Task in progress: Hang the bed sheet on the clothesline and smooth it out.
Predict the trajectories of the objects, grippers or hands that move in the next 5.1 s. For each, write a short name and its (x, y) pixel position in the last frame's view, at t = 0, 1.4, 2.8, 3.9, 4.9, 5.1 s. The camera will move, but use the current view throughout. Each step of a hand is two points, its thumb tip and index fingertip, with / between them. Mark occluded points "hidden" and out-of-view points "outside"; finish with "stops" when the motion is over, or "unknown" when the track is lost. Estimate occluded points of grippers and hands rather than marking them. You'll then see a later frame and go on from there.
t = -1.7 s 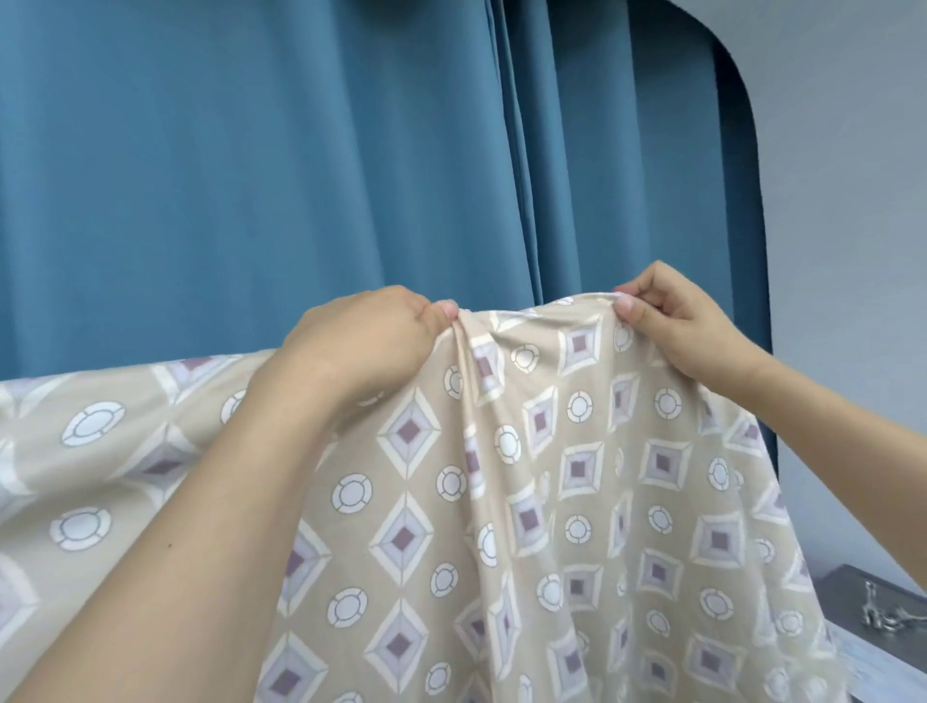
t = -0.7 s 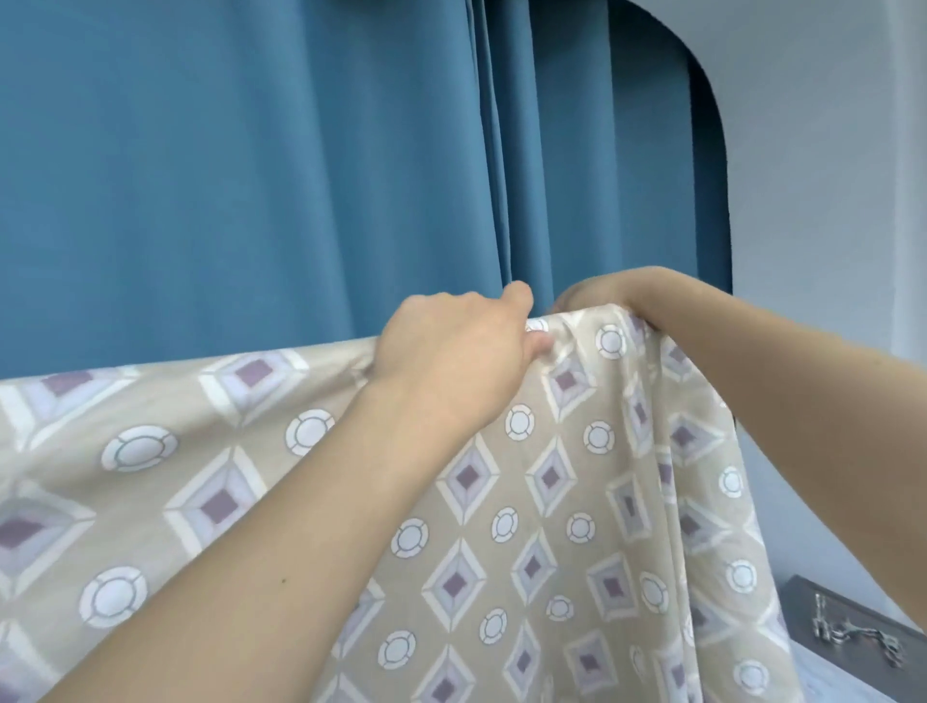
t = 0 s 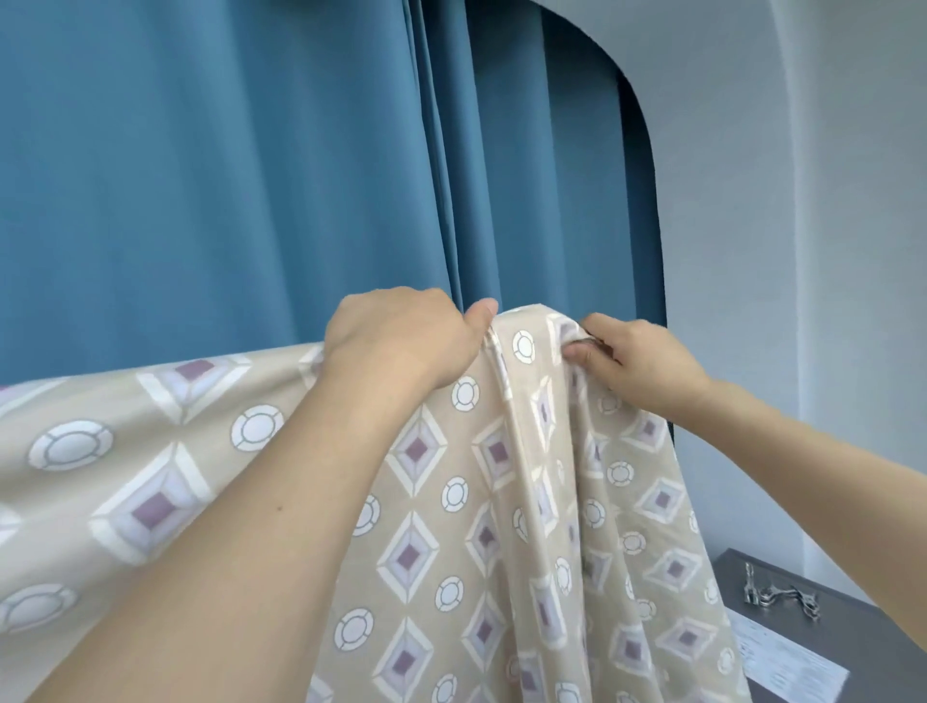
beige patterned bed sheet: (406, 522) (419, 503) (490, 525) (524, 484) (502, 564) (442, 500)
left hand: (489, 295)/(428, 344) (419, 306)/(423, 317) (604, 363)/(610, 311) (558, 242)/(579, 246) (631, 397)/(623, 343) (651, 484)/(670, 426)
right hand: (568, 342)/(610, 357) (558, 348)/(576, 346) (631, 357)/(612, 369) (705, 289)/(681, 316) (669, 477)/(664, 483) (666, 440)/(675, 454)

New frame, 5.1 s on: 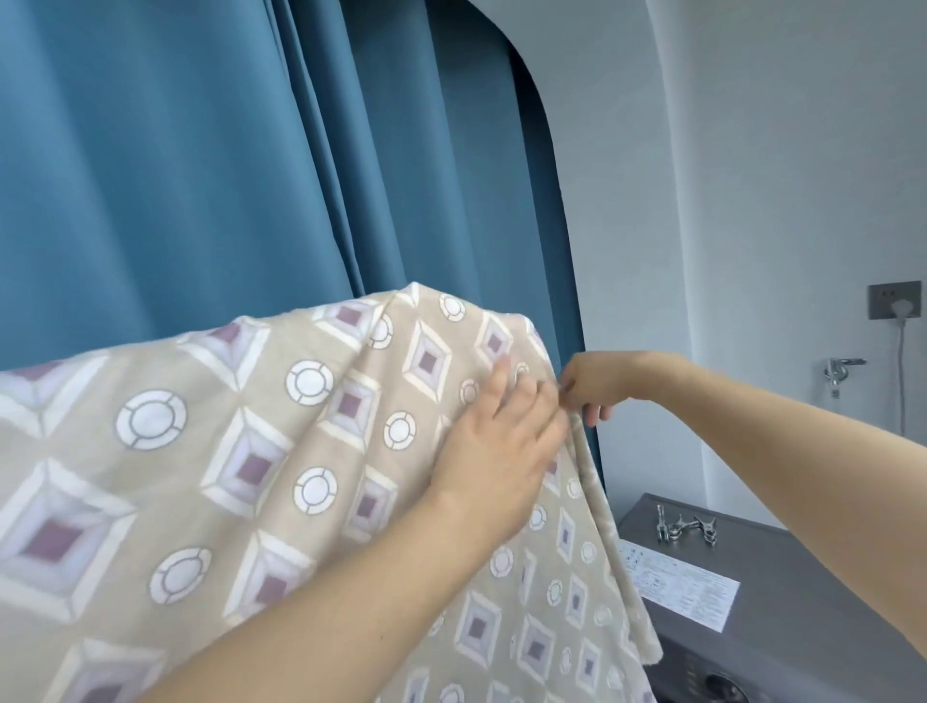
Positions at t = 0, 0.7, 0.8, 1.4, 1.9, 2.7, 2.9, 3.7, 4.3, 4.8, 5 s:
beige patterned bed sheet: (333, 500) (333, 536) (330, 540) (328, 555) (335, 638) (220, 593) (136, 566) (341, 549) (392, 524) (413, 536) (311, 486)
left hand: (535, 453)/(550, 394) (463, 499)/(471, 489) (486, 513)/(476, 506) (518, 571)/(516, 583) (490, 625)/(504, 645) (447, 490)/(465, 432) (341, 361)/(349, 295) (388, 292)/(384, 304) (405, 301)/(412, 311) (463, 304)/(446, 317) (517, 352)/(517, 309)
right hand: (556, 407)/(565, 419) (536, 344)/(548, 372) (541, 365)/(535, 388) (640, 634)/(637, 628) (751, 609)/(689, 628) (550, 442)/(545, 431) (499, 357)/(514, 325) (571, 352)/(566, 366) (529, 362)/(513, 356) (631, 424)/(620, 429) (644, 365)/(616, 369)

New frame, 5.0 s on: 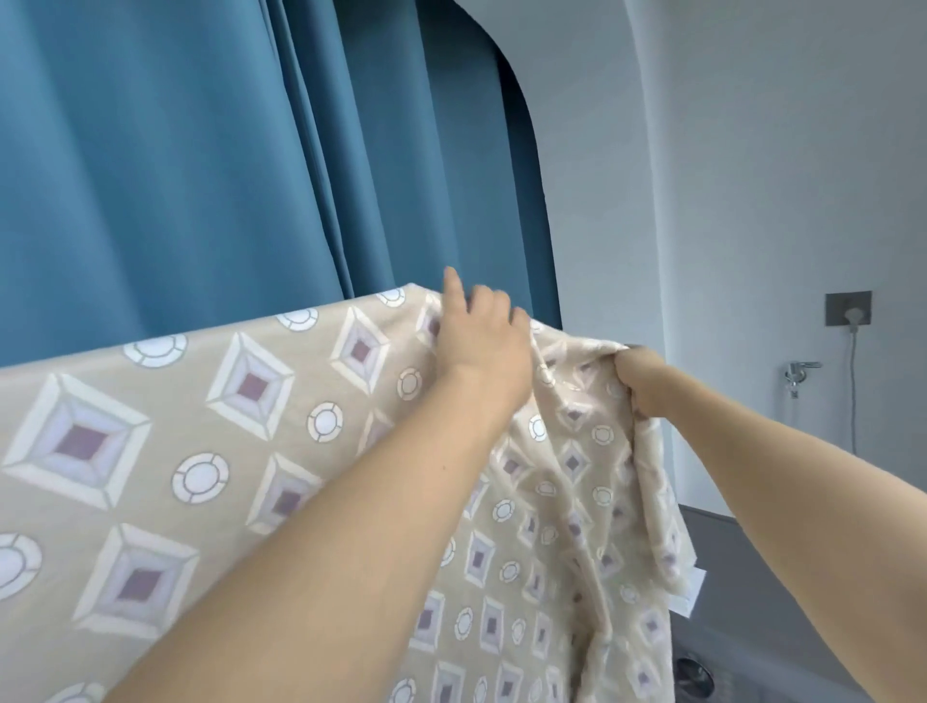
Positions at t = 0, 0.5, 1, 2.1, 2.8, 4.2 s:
beige patterned bed sheet: (304, 478) (403, 490) (456, 499) (429, 470) (448, 452) (334, 488)
left hand: (506, 350)/(507, 310) (578, 392)/(586, 383) (638, 492)/(659, 463) (609, 372)/(604, 387) (617, 394)/(638, 370) (260, 272)/(278, 273)
right hand: (623, 365)/(596, 369) (682, 509)/(681, 515) (766, 481)/(761, 479) (732, 494)/(740, 498) (890, 494)/(909, 483) (452, 266)/(463, 282)

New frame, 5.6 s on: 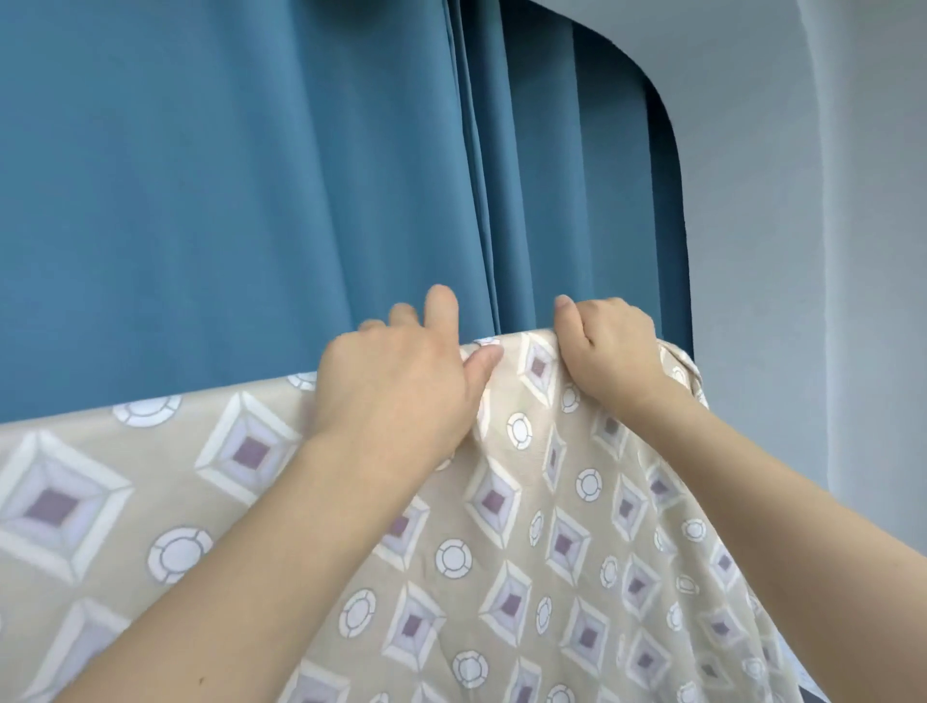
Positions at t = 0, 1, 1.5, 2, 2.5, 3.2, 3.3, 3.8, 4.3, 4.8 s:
beige patterned bed sheet: (435, 536) (272, 609) (167, 667) outside outside outside outside hidden hidden hidden
left hand: (491, 336)/(430, 323) (331, 359)/(331, 387) (106, 401)/(26, 463) (99, 366)/(104, 416) outside outside outside unknown
right hand: (566, 296)/(593, 344) (448, 317)/(496, 360) (454, 321)/(463, 365) (249, 334)/(298, 407) (92, 351)/(167, 400) outside outside unknown

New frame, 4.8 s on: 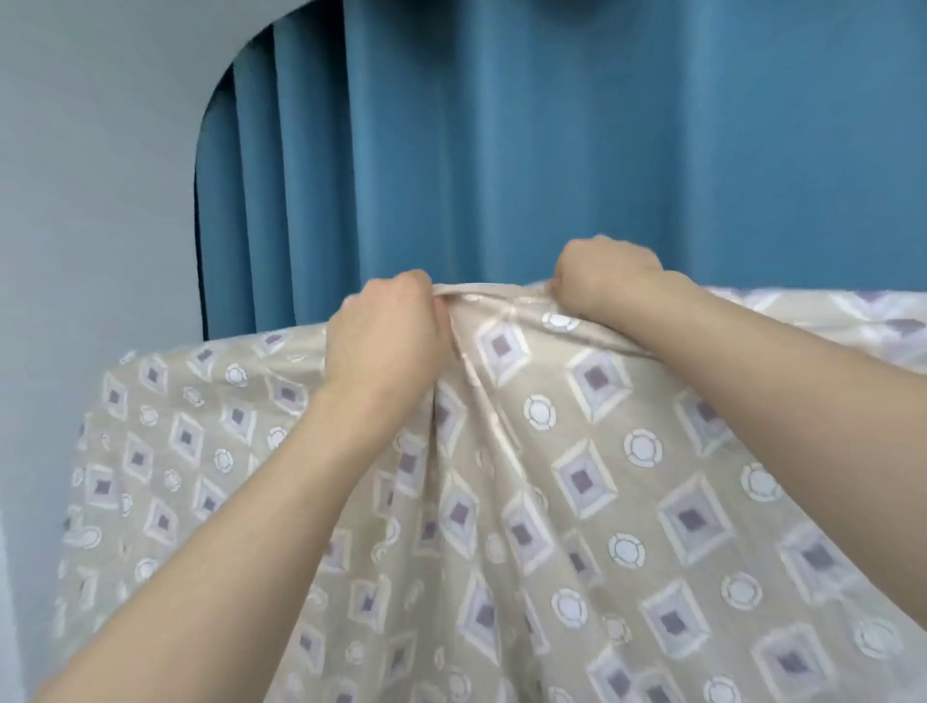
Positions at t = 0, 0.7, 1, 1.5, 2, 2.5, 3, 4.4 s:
beige patterned bed sheet: (507, 500) (484, 531) (410, 530) (262, 520) (229, 505) (267, 465) (214, 516) (198, 556)
left hand: (421, 286)/(412, 318) (374, 328)/(359, 371) (320, 328)/(311, 364) (122, 390)/(120, 352) (47, 401)/(35, 417) (156, 301)/(158, 303) (78, 385)/(133, 414) outside
right hand: (566, 283)/(581, 296) (506, 397)/(541, 406) (358, 360)/(401, 371) (158, 361)/(202, 350) (164, 334)/(159, 332) (258, 308)/(255, 308) (82, 358)/(130, 374) (108, 408)/(119, 373)

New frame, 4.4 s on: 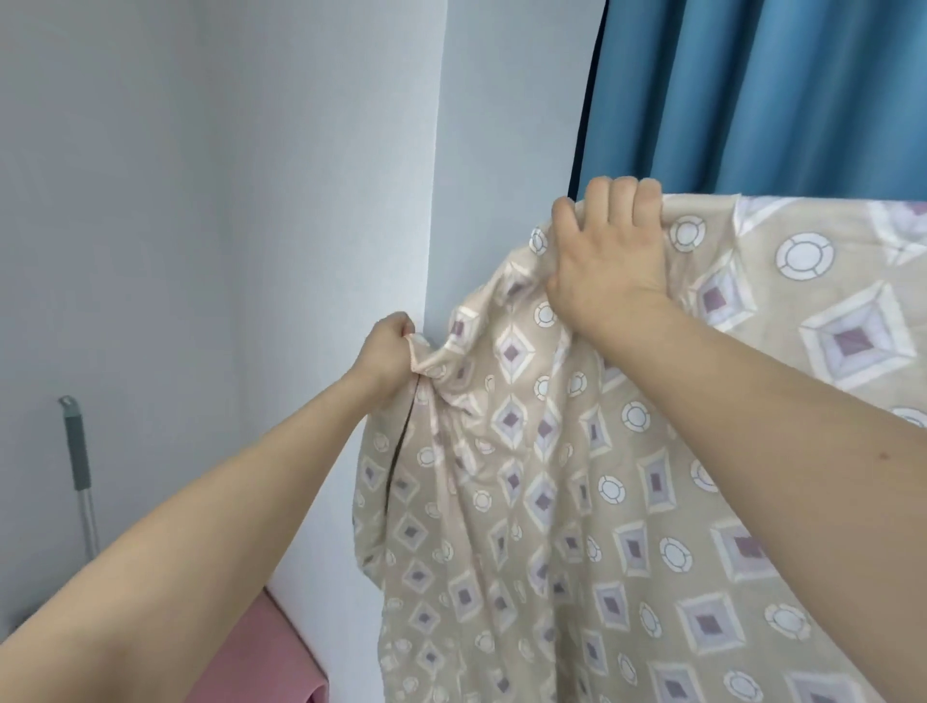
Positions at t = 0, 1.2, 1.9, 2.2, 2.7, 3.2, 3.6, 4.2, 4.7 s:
beige patterned bed sheet: (637, 464) (614, 549) (452, 509) (418, 496) (433, 505) (481, 523) (565, 523) (743, 459) (726, 460)
left hand: (412, 350)/(407, 340) (421, 551)/(432, 542) (227, 433)/(235, 423) (163, 378)/(182, 371) (168, 468)/(179, 453) (259, 487)/(249, 479) (274, 424)/(276, 419) (587, 275)/(543, 305) (547, 367)/(522, 386)
right hand: (570, 260)/(584, 218) (498, 528)/(458, 483) (346, 411)/(352, 388) (289, 393)/(294, 345) (309, 393)/(312, 376) (347, 433)/(344, 417) (398, 433)/(409, 377) (702, 240)/(721, 188) (698, 244)/(663, 241)

